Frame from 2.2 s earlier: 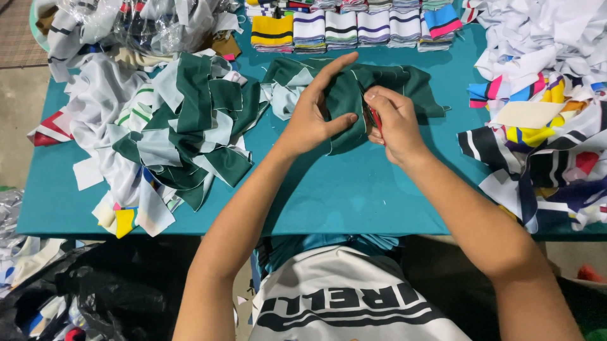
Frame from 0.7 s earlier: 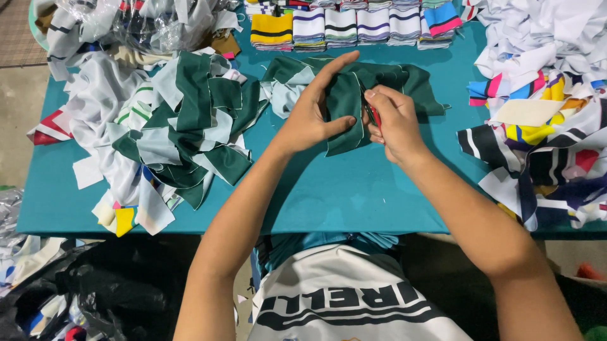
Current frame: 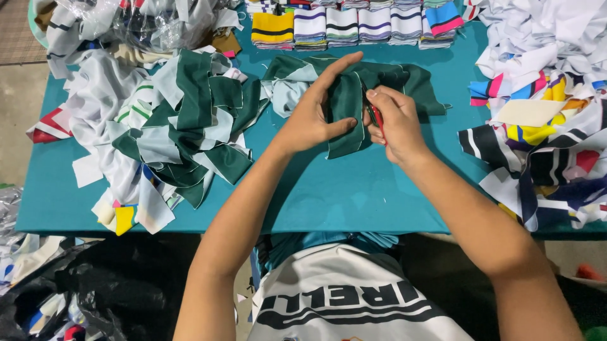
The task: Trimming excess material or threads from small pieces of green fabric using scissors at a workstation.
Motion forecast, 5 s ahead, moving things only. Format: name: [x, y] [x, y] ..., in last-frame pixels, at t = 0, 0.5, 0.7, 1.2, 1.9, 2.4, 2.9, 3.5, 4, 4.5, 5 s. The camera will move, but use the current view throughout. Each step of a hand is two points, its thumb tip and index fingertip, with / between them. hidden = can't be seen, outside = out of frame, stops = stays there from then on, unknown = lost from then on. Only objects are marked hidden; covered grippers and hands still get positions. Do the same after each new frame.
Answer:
green fabric piece with thin white stripes: [355, 95] [354, 96] [354, 96] [354, 95] [352, 67] [349, 88] [353, 86] stops
red-handled thread snips: [376, 115] [376, 115] [376, 115] [376, 112] [444, 59] [421, 82] [392, 95] [362, 110] [362, 107] stops
left hand: [354, 119]/[357, 56] [354, 122]/[359, 57] [355, 121]/[358, 56] [353, 120]/[357, 56] [302, 63]/[293, 23] [334, 98]/[343, 69] [337, 87]/[328, 41] [348, 97]/[341, 47] [349, 100]/[341, 47] [352, 104]/[346, 49] [354, 108]/[348, 49]
right hand: [369, 92]/[368, 112] [368, 93]/[370, 113] [368, 93]/[370, 112] [368, 92]/[365, 109] [439, 47]/[438, 40] [414, 93]/[422, 79] [389, 70]/[369, 92] [358, 85]/[366, 113] [359, 84]/[368, 111] stops

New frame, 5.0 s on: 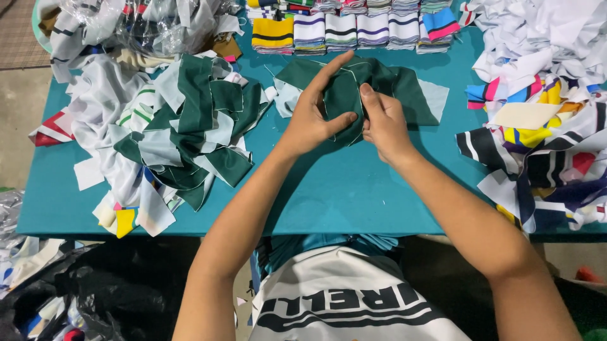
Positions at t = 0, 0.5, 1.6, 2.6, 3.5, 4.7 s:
green fabric piece with thin white stripes: [357, 89] [358, 90] [346, 83] [349, 95] [382, 60] [368, 85]
red-handled thread snips: [365, 111] [366, 110] [391, 85] [383, 97] [500, 60] [361, 105]
left hand: [355, 113]/[348, 54] [357, 115]/[352, 57] [327, 87]/[316, 44] [342, 93]/[319, 102] [333, 86]/[323, 54] [327, 84]/[317, 42]
right hand: [364, 88]/[368, 115] [365, 87]/[371, 115] [365, 83]/[383, 94] [368, 112]/[359, 97] [489, 44]/[489, 30] [364, 92]/[348, 103]

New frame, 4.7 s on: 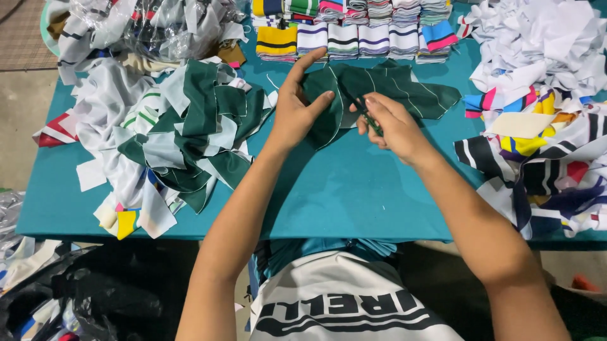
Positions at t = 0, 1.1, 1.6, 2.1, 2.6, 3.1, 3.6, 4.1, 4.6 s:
red-handled thread snips: [364, 113] [364, 117] [366, 117] [368, 118] [369, 118] [369, 118] [371, 118] [370, 115] [390, 98]
left hand: [332, 91]/[323, 51] [349, 104]/[345, 66] [354, 108]/[349, 67] [355, 110]/[349, 66] [359, 112]/[352, 67] [360, 116]/[352, 67] [361, 121]/[357, 68] [357, 122]/[360, 69] [329, 85]/[329, 60]
right hand: [367, 100]/[351, 110] [359, 101]/[358, 117] [362, 99]/[359, 115] [362, 100]/[359, 116] [364, 101]/[362, 117] [364, 99]/[365, 119] [367, 98]/[373, 119] [367, 98]/[370, 117] [370, 92]/[371, 95]

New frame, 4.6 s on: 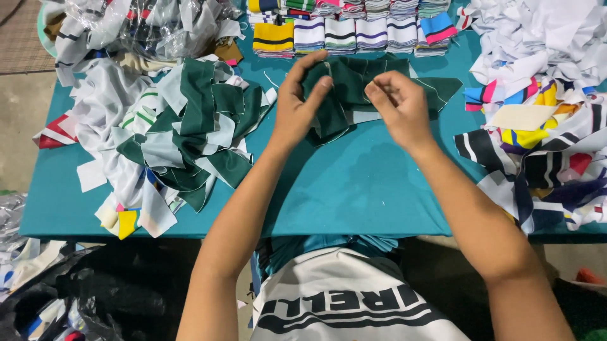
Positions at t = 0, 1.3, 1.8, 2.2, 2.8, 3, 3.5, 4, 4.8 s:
green fabric piece with thin white stripes: [360, 90] [362, 80] [367, 79] [370, 83] [373, 89] stops
red-handled thread snips: [390, 93] [456, 61] [445, 57] [386, 96] [359, 117] [360, 116] stops
left hand: [327, 81]/[326, 55] [319, 77]/[320, 56] [316, 78]/[314, 50] [332, 97]/[320, 70] [339, 95]/[331, 59] [344, 100]/[337, 59] [346, 101]/[337, 58] [348, 102]/[339, 58] [354, 112]/[347, 61]
right hand: [368, 87]/[370, 90] [446, 52]/[448, 62] [444, 59]/[447, 46] [365, 91]/[368, 91] [355, 100]/[352, 121] [356, 97]/[364, 119] [356, 96]/[356, 119] [359, 94]/[357, 118] [360, 95]/[367, 118]

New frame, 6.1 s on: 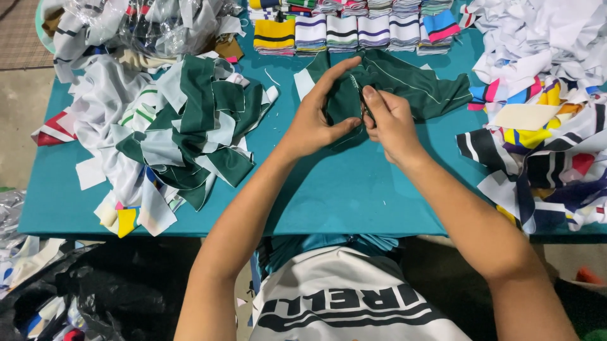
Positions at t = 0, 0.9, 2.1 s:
red-handled thread snips: [365, 111] [405, 90] [363, 115]
left hand: [359, 117]/[355, 61] [302, 68]/[301, 42] [349, 103]/[342, 52]
right hand: [366, 90]/[367, 115] [394, 100]/[407, 84] [364, 89]/[367, 124]

